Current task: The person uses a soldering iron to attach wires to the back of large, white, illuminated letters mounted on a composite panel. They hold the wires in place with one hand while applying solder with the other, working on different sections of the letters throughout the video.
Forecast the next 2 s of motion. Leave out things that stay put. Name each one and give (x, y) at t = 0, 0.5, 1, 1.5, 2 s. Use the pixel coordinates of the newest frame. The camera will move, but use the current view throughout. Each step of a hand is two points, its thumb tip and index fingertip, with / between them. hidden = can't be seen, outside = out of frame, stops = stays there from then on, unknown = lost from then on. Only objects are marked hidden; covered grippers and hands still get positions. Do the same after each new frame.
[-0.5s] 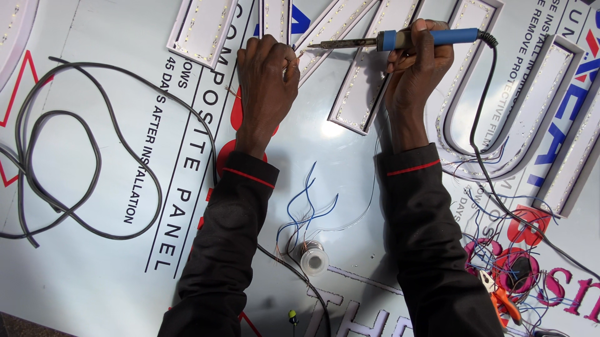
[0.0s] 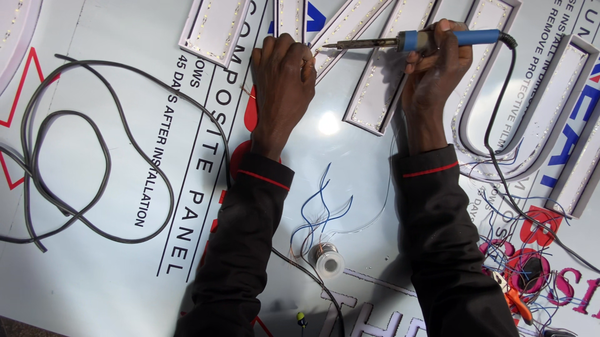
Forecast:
blue-handled soldering iron: (417, 40) (433, 41) (543, 182) (475, 218) (529, 270)
left hand: (300, 63)/(307, 66) (310, 66)/(310, 68) (333, 136)/(315, 142) (332, 176)/(331, 178) (400, 236)/(405, 233)
right hand: (443, 28)/(439, 32) (465, 25)/(458, 45) (572, 173)/(574, 184) (503, 216)/(496, 218) (567, 290)/(552, 282)

